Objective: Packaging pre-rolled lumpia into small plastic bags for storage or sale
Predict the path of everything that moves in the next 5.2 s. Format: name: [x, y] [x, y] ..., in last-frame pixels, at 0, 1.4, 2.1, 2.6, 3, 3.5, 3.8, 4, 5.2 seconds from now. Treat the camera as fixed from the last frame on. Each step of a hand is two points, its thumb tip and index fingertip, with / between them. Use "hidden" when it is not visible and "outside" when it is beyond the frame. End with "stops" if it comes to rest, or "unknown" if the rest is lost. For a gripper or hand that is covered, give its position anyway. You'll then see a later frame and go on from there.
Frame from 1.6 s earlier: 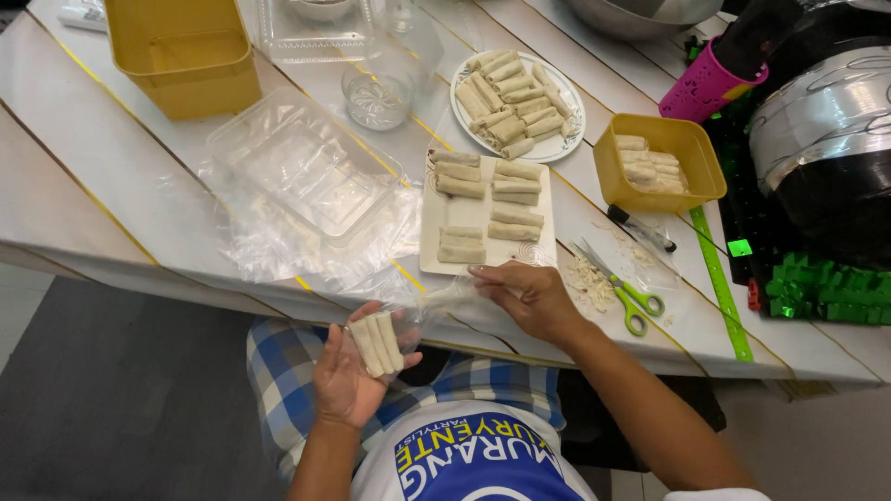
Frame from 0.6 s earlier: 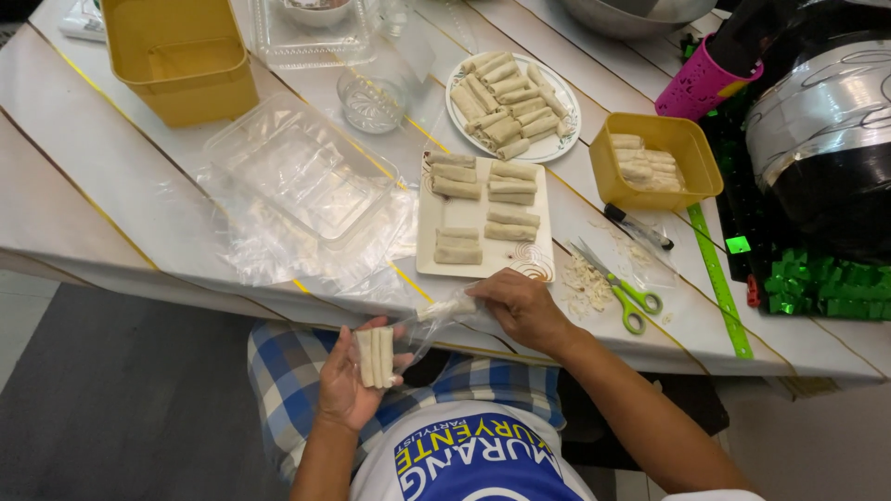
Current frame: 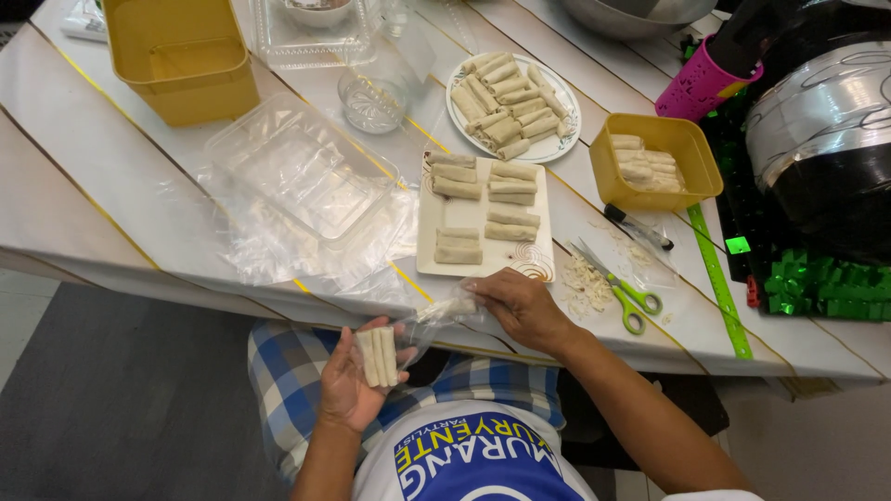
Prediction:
clear plastic bag of lumpia: [394, 348] [411, 349] [412, 340] [412, 341] [405, 339] [410, 349] [415, 350] [419, 355] [408, 344]
lumpia roll: [444, 309] [456, 311] [458, 315] [460, 318] [448, 324] [437, 322] [432, 332] [433, 335] [422, 330]
left hand: [346, 329]/[384, 322] [360, 341]/[398, 322] [349, 332]/[393, 308] [351, 327]/[402, 306] [340, 324]/[392, 296] [359, 333]/[411, 315] [398, 343]/[411, 314] [408, 349]/[412, 317] [397, 340]/[392, 308]
right hand: [478, 299]/[465, 284] [493, 309]/[486, 313] [506, 301]/[494, 311] [508, 299]/[489, 302] [499, 328]/[487, 324] [493, 314]/[483, 309] [488, 365]/[479, 360] [484, 382]/[478, 377] [494, 344]/[486, 331]

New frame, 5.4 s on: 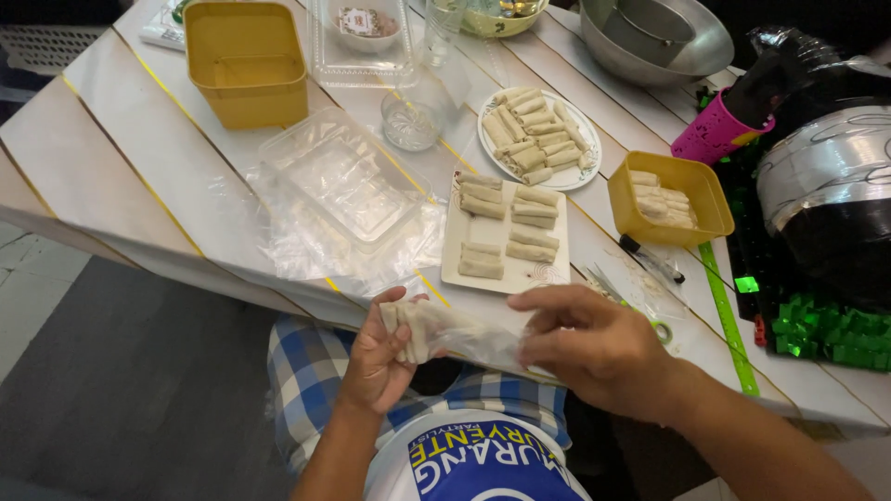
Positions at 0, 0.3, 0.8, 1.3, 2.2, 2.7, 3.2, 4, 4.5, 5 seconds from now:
clear plastic bag of lumpia: [430, 334] [436, 330] [438, 338] [443, 340] [439, 337] [437, 337] [442, 339] [440, 338] [442, 341] [448, 344]
lumpia roll: [448, 320] [458, 315] [465, 322] [476, 328] [471, 327] [459, 328] [466, 328] [456, 331] [464, 338] [462, 350]
left hand: [408, 329]/[401, 294] [417, 329]/[411, 297] [423, 346]/[424, 306] [427, 343]/[425, 306] [413, 337]/[422, 302] [406, 331]/[420, 302] [412, 330]/[423, 302] [424, 339]/[425, 305] [432, 341]/[427, 305] [436, 345]/[435, 309]
right hand: [529, 356]/[521, 357] [539, 324]/[528, 329] [528, 316]/[498, 319] [514, 340]/[518, 316] [512, 315]/[504, 311] [525, 342]/[498, 341] [505, 323]/[504, 327] [488, 345]/[479, 330] [503, 338]/[482, 333] [476, 371]/[488, 357]

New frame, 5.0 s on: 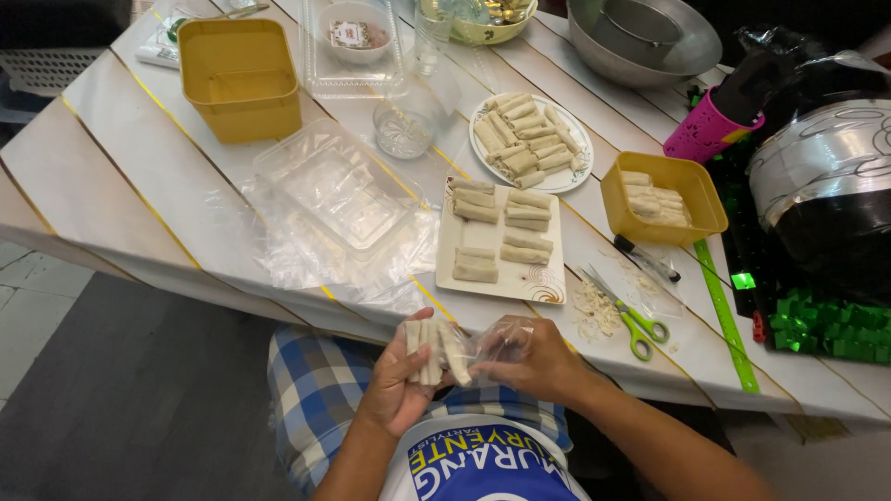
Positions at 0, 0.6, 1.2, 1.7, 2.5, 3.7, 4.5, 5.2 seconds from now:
clear plastic bag of lumpia: [441, 349] [447, 357] [452, 357] [453, 362] [460, 366] [469, 371] [459, 364] [453, 354]
lumpia roll: [455, 355] [461, 362] [462, 358] [460, 365] [478, 366] [488, 367] [456, 359] [451, 352]
left hand: [430, 351]/[429, 315] [427, 351]/[434, 322] [436, 361]/[445, 322] [433, 360]/[444, 325] [444, 372]/[444, 332] [444, 359]/[455, 339] [437, 371]/[442, 329] [434, 362]/[432, 322]
right hand: [469, 375]/[481, 361] [482, 396]/[472, 355] [475, 378]/[497, 370] [491, 381]/[474, 379] [522, 398]/[487, 347] [517, 397]/[493, 394] [500, 379]/[465, 376] [483, 390]/[502, 370]

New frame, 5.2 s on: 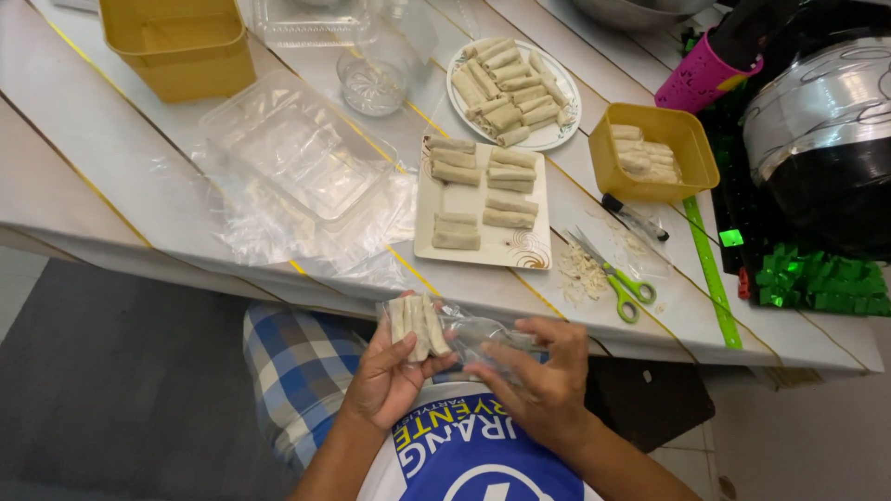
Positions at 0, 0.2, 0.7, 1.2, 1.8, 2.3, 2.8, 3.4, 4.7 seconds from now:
lumpia roll: [434, 327] [433, 326] [434, 327] [439, 327] [448, 320] [451, 320] [454, 333] [454, 337] [450, 341]
left hand: [416, 339]/[414, 295] [412, 338]/[409, 295] [412, 336]/[412, 295] [412, 338]/[408, 296] [412, 334]/[417, 306] [417, 334]/[423, 309] stops
right hand: [469, 368]/[488, 347] [483, 350]/[495, 346] [477, 362]/[476, 370] [452, 388]/[462, 348] [480, 347]/[488, 347] [483, 355]/[492, 354] [485, 364]/[490, 366] [483, 362]/[486, 366] [485, 372]/[470, 364]

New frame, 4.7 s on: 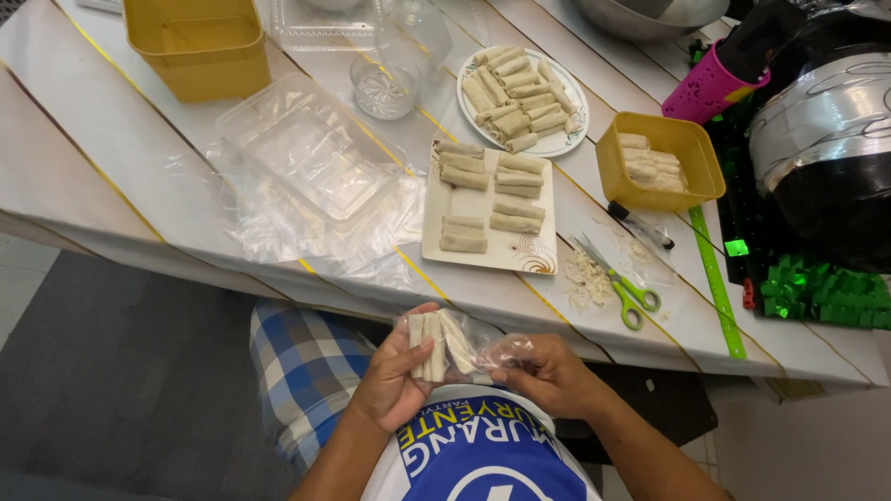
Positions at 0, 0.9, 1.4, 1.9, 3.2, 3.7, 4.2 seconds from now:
left hand: [433, 345]/[435, 309] [434, 344]/[439, 315] [435, 344]/[438, 312] [435, 350]/[435, 311] [441, 350]/[435, 309] [458, 373]/[440, 310] [453, 365]/[434, 313]
right hand: [492, 374]/[477, 365] [495, 372]/[476, 377] [485, 395]/[457, 385] [501, 383]/[489, 373] [491, 395]/[470, 379] [506, 391]/[482, 372] [533, 379]/[515, 356]

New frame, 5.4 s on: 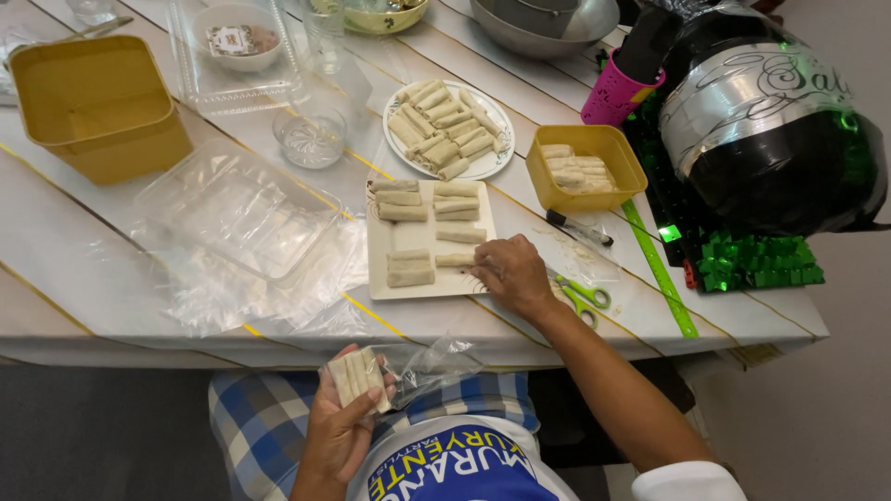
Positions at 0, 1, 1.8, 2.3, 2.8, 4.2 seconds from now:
lumpia roll: [457, 260] [458, 263] [458, 263] [458, 263] [456, 263] [470, 369]
right hand: [474, 271]/[479, 259] [459, 242]/[456, 227] [481, 234]/[473, 223] [490, 235]/[480, 225] [460, 272]/[458, 256] [482, 362]/[472, 366]

